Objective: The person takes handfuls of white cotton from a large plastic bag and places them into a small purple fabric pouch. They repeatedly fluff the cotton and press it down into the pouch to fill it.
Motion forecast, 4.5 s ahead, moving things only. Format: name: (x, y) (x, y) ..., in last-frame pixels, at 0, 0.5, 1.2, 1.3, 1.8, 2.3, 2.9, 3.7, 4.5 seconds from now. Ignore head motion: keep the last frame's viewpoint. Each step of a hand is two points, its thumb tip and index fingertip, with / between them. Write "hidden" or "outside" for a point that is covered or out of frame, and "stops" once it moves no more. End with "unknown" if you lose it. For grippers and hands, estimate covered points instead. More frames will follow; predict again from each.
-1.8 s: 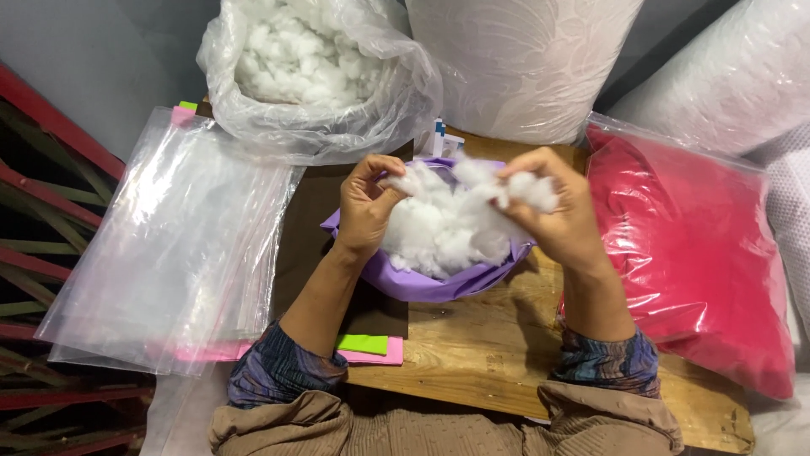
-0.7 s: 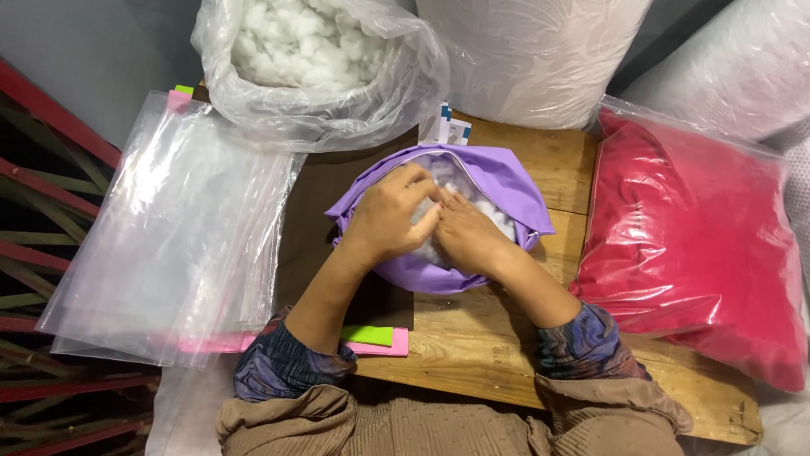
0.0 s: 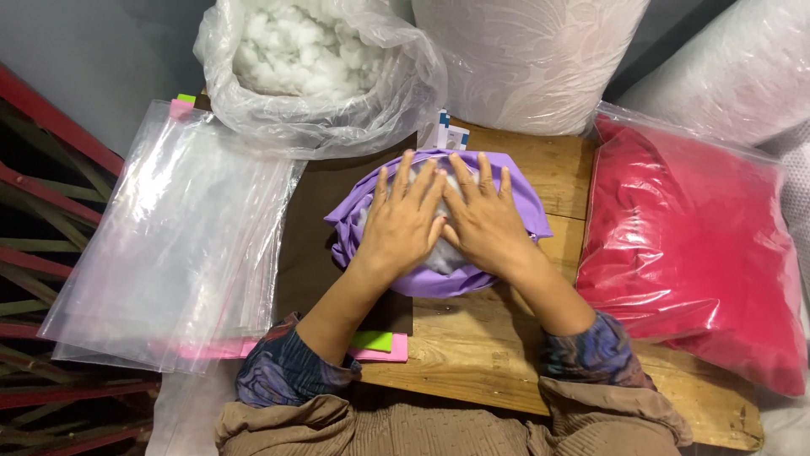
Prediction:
handful of white cotton: hidden hidden hidden hidden hidden (332, 77) (321, 46) (453, 174) (449, 196)
left hand: (441, 218)/(441, 175) (422, 210)/(419, 180) (419, 217)/(420, 185) (426, 214)/(427, 179) (308, 109)/(294, 87) (318, 92)/(311, 60) (307, 38)/(280, 58) (403, 137)/(400, 166) (411, 176)/(441, 134)
right hand: (441, 224)/(439, 177) (455, 217)/(452, 170) (426, 220)/(422, 180) (434, 214)/(426, 173) (365, 149)/(345, 109) (378, 83)/(346, 54) (341, 45)/(333, 40) (479, 177)/(470, 148) (474, 203)/(463, 164)

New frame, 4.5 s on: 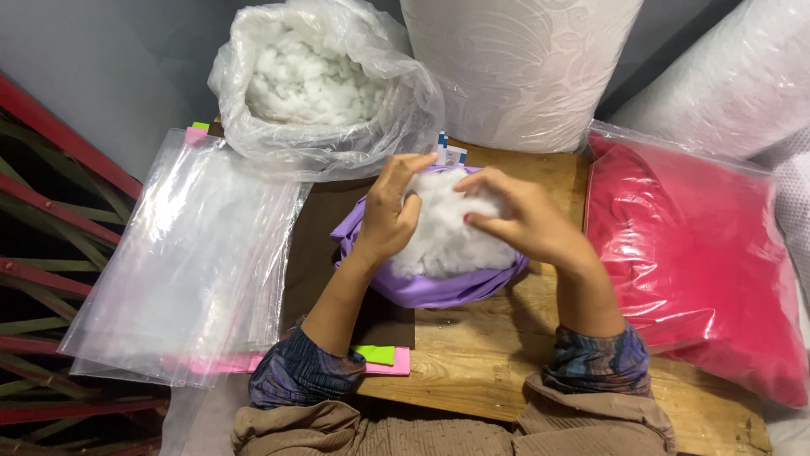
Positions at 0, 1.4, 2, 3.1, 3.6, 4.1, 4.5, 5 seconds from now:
handful of white cotton: (443, 213) (457, 210) (452, 214) (447, 206) (465, 209) hidden hidden hidden
left hand: (408, 195)/(434, 155) (460, 217)/(463, 183) (474, 239)/(461, 175) (445, 206)/(438, 202) (421, 202)/(428, 194) (443, 236)/(441, 205) (447, 233)/(447, 193) (458, 228)/(457, 223)
right hand: (466, 219)/(455, 183) (468, 227)/(460, 186) (465, 219)/(455, 185) (468, 221)/(465, 205) (509, 200)/(510, 188) (451, 246)/(441, 201) (463, 242)/(447, 197) (480, 226)/(467, 187)

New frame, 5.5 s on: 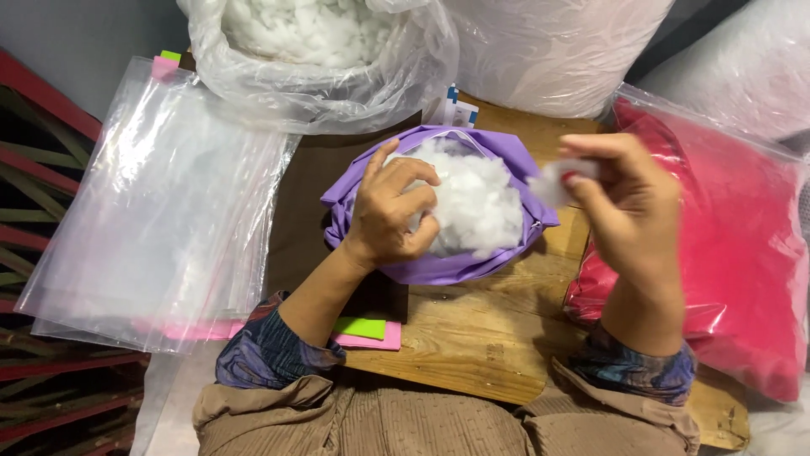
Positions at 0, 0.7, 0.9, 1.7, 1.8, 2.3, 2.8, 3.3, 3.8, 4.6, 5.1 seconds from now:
left hand: (423, 211)/(423, 212) (419, 209)/(435, 175) (420, 206)/(435, 179) (352, 204)/(354, 195) (351, 201)/(352, 197) (360, 203)/(367, 177) (365, 205)/(368, 175) (373, 173)/(369, 142) (472, 228)/(494, 200) (442, 211)/(455, 174) (417, 226)/(430, 189)
right hand: (568, 173)/(570, 142) (448, 222)/(442, 176) (448, 213)/(442, 173) (388, 215)/(381, 178) (392, 217)/(384, 180) (400, 227)/(386, 200) (381, 232)/(371, 206) (432, 215)/(422, 189) (518, 204)/(526, 197) (490, 217)/(485, 193) (469, 224)/(461, 169)

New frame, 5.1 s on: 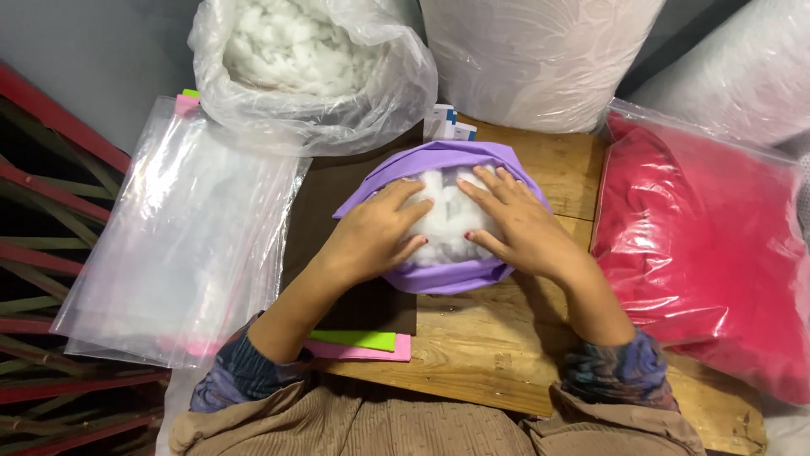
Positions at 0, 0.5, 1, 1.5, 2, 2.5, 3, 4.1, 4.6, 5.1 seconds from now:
handful of white cotton: hidden hidden hidden hidden (342, 81) (325, 65) (491, 137) (482, 198) (490, 181) (459, 187)
left hand: (421, 240)/(432, 205) (430, 223)/(433, 181) (371, 153)/(366, 110) (308, 61)/(285, 13) (336, 84)/(327, 85) (314, 71)/(314, 42) (453, 154)/(432, 83) (469, 208)/(493, 150) (442, 195)/(462, 148) (456, 172)/(453, 119)
right hand: (470, 236)/(460, 185) (436, 222)/(443, 175) (411, 193)/(401, 131) (322, 88)/(307, 44) (364, 85)/(365, 88) (350, 61)/(340, 61) (511, 146)/(506, 113) (504, 222)/(507, 182) (526, 185)/(530, 169) (474, 251)/(473, 244)

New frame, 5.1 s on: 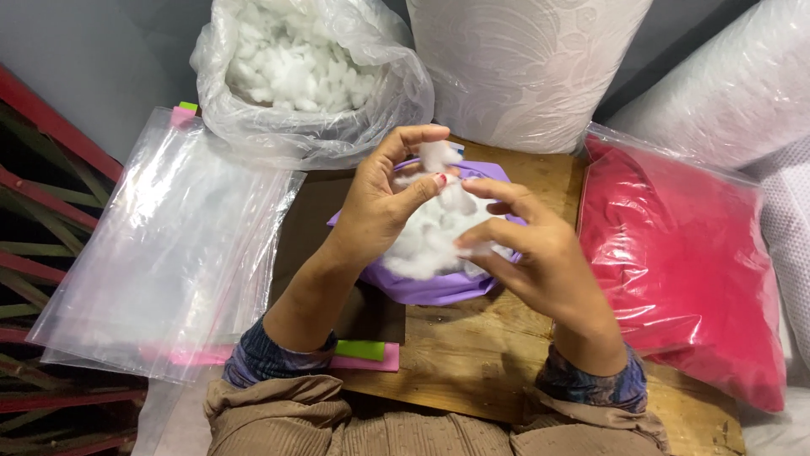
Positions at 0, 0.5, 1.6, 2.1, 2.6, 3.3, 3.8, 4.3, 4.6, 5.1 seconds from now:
handful of white cotton: (449, 190) (491, 198) (481, 193) (482, 200) (507, 176) (491, 174) (527, 190) (541, 183) (516, 183) (487, 186)
left hand: (447, 176)/(445, 128) (431, 173)/(444, 162) (444, 195)/(452, 153) (454, 192)/(457, 154) (435, 200)/(451, 180) (455, 210)/(451, 175) (435, 218)/(431, 220) (460, 253)/(475, 218) (454, 251)/(463, 206) (471, 242)/(466, 147)
right hand: (464, 251)/(463, 243) (527, 216)/(528, 210) (513, 191)/(510, 202) (496, 195)/(506, 188) (527, 164)/(538, 165) (515, 160)/(508, 164) (547, 169)/(533, 171) (565, 163)/(549, 167) (540, 164)/(534, 163) (495, 184)/(512, 173)

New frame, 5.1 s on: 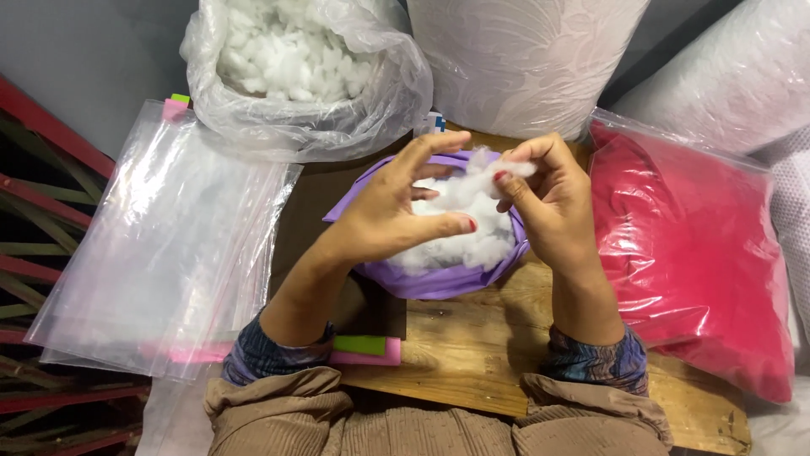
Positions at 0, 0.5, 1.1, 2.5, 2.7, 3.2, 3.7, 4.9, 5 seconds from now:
handful of white cotton: (491, 175) (486, 178) (519, 169) hidden hidden hidden hidden hidden hidden
left hand: (476, 234)/(469, 134) (459, 187)/(465, 163) (443, 185)/(456, 160) (426, 236)/(424, 195) (424, 252)/(418, 208) (428, 255)/(423, 205) (299, 116)/(279, 81) (490, 252)/(459, 123) (487, 241)/(471, 134)
right hand: (499, 173)/(517, 161) (493, 228)/(507, 138) (527, 168)/(541, 136) (432, 234)/(427, 192) (437, 237)/(441, 202) (449, 243)/(450, 204) (347, 123)/(334, 91) (497, 205)/(508, 191) (482, 213)/(487, 200)

